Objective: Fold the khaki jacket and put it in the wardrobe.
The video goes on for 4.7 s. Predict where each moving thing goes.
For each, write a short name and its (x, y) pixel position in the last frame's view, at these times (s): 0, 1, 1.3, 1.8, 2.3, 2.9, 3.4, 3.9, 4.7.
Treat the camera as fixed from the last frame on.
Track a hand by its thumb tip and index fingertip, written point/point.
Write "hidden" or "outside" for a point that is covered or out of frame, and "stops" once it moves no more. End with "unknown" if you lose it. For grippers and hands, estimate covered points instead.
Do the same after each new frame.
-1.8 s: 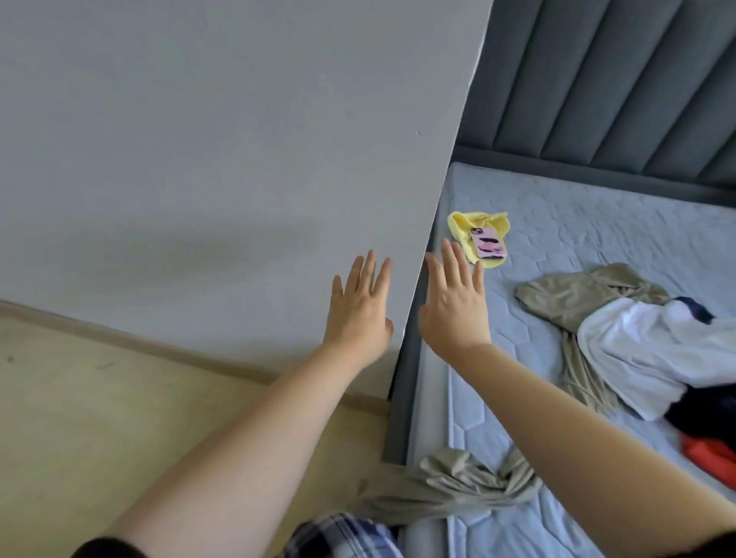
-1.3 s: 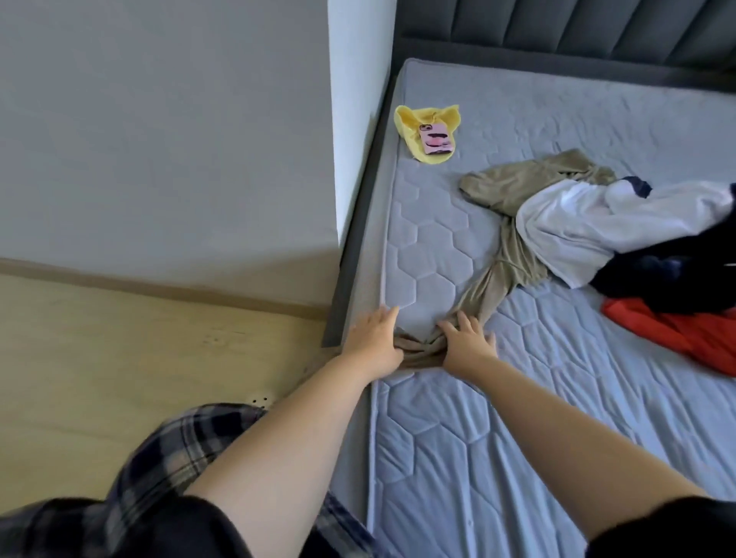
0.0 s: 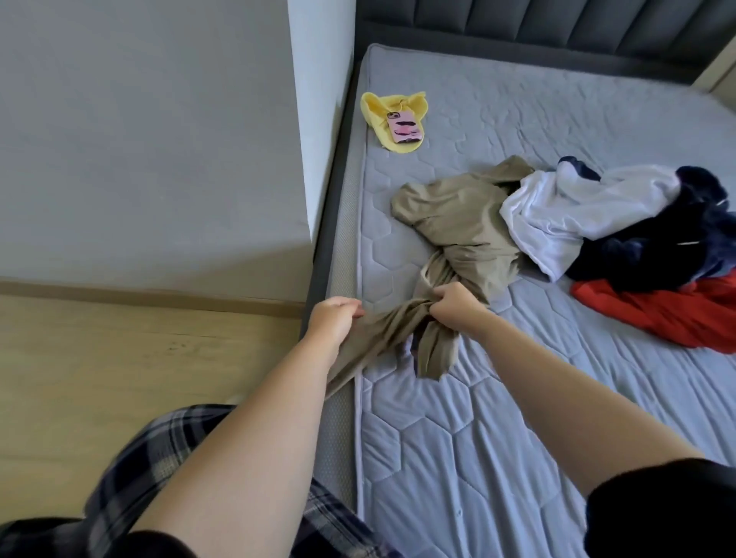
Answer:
khaki hooded jacket: (454, 270) (397, 331) (392, 311) (383, 317) (375, 323) (384, 325) stops
left hand: (352, 305)/(362, 304) (347, 291)/(350, 300) (344, 283)/(347, 293) (301, 310)/(308, 309) (347, 327)/(321, 329) (286, 317)/(282, 322) (359, 368)/(361, 358) (300, 295)/(309, 311) (352, 344)/(330, 356)
right hand: (440, 311)/(437, 316) (388, 292)/(382, 293) (399, 335)/(394, 310) (416, 340)/(391, 291) (375, 342)/(368, 322) (464, 249)/(461, 239) (417, 381)/(410, 385) (400, 321)/(390, 321) (395, 316)/(413, 323)

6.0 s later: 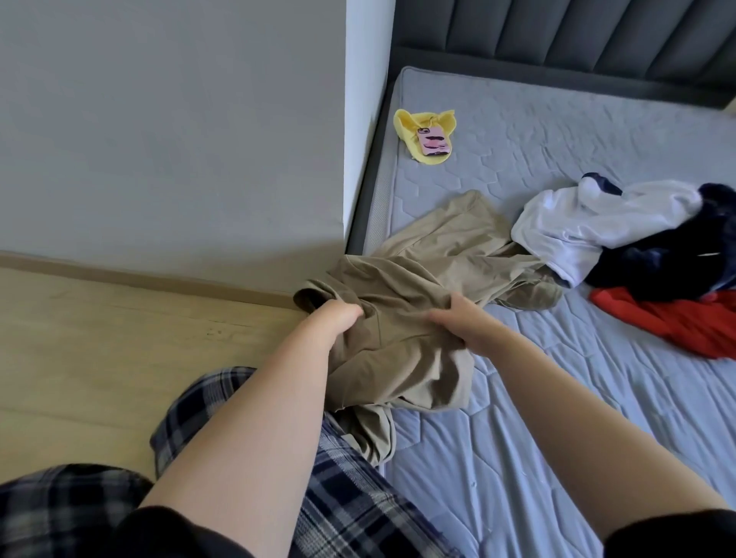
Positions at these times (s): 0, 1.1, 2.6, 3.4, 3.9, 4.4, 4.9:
khaki hooded jacket: (408, 316) (403, 320) outside hidden outside outside outside
left hand: (358, 308)/(333, 309) (356, 309)/(358, 289) unknown
right hand: (419, 316)/(428, 312) (424, 322)/(417, 330) unknown

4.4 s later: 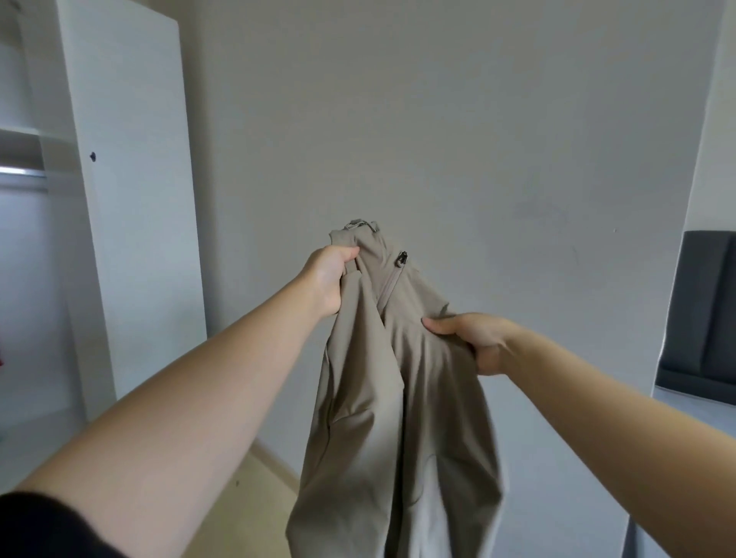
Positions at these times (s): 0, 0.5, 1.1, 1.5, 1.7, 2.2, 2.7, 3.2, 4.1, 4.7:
khaki hooded jacket: (397, 414) (436, 411) (433, 454) (417, 394) (414, 421) (421, 457) (412, 462) (414, 470) (452, 502) (427, 469)
left hand: (356, 254)/(370, 256) (379, 333)/(380, 310) (386, 353)/(382, 338) (353, 306)/(358, 309) (341, 322)/(332, 340) (354, 337)/(378, 311) (350, 320)/(367, 329) (368, 286)/(365, 327) (423, 336)/(403, 349) (392, 367)/(383, 358)
right hand: (417, 328)/(414, 339) (448, 273)/(446, 261) (458, 364)/(467, 384) (479, 298)/(466, 283) (483, 300)/(468, 292) (487, 323)/(481, 325) (481, 319)/(482, 328) (459, 319)/(471, 314) (526, 339)/(515, 343) (499, 352)/(491, 353)

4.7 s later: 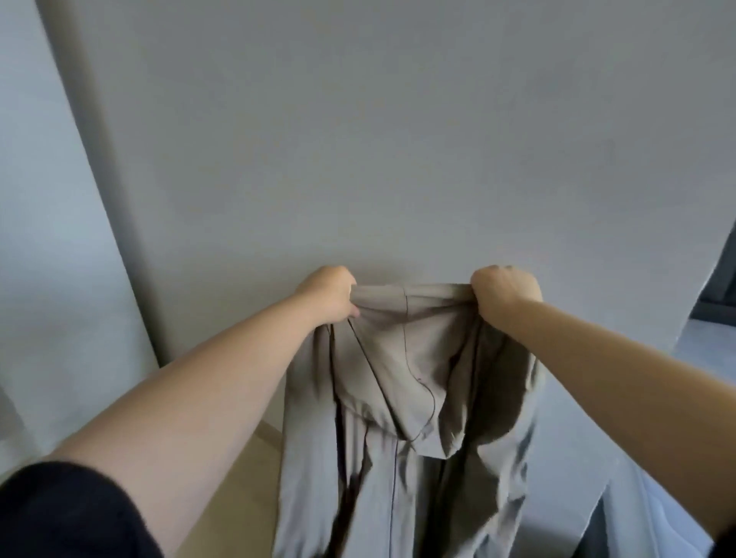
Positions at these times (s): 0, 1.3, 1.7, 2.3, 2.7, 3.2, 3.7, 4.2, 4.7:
khaki hooded jacket: (408, 437) hidden outside outside outside outside outside outside outside

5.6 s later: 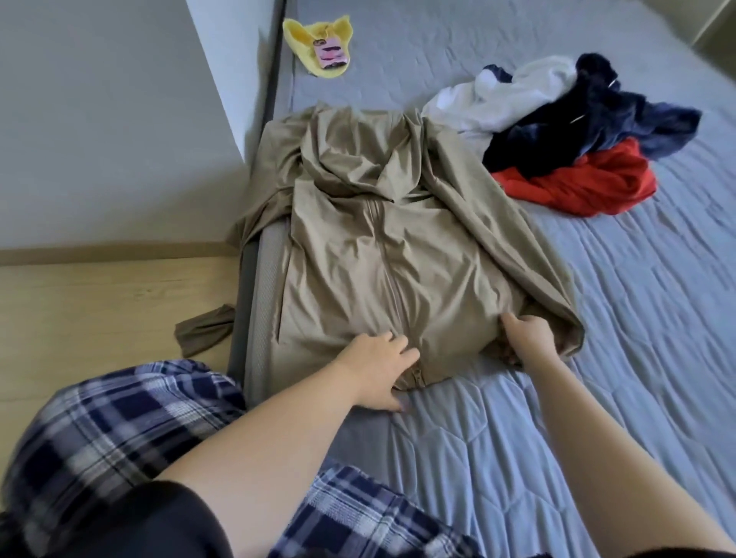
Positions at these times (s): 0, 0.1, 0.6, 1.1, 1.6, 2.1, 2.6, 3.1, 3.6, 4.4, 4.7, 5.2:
khaki hooded jacket: (391, 247) (393, 246) (393, 234) (390, 234) (393, 233) (392, 245) (400, 245) (401, 249) (410, 245) (399, 259) (380, 258) (395, 252)
left hand: (403, 398)/(408, 351) (395, 374)/(409, 349) (377, 301)/(386, 303) (376, 285)/(383, 313) (377, 292)/(371, 312) (392, 378)/(402, 369) (412, 382)/(424, 383) (467, 370)/(486, 328) (461, 364)/(473, 356) (379, 287)/(379, 254) (336, 265)/(328, 243) (377, 245)/(382, 210)
right hand: (504, 317)/(500, 333) (487, 315)/(494, 327) (458, 284)/(471, 275) (478, 290)/(481, 277) (451, 280)/(455, 279) (538, 299)/(527, 289) (516, 311)/(514, 344) (595, 287)/(594, 280) (548, 264)/(559, 277) (435, 271)/(447, 248) (400, 233)/(408, 194) (469, 219)/(480, 193)

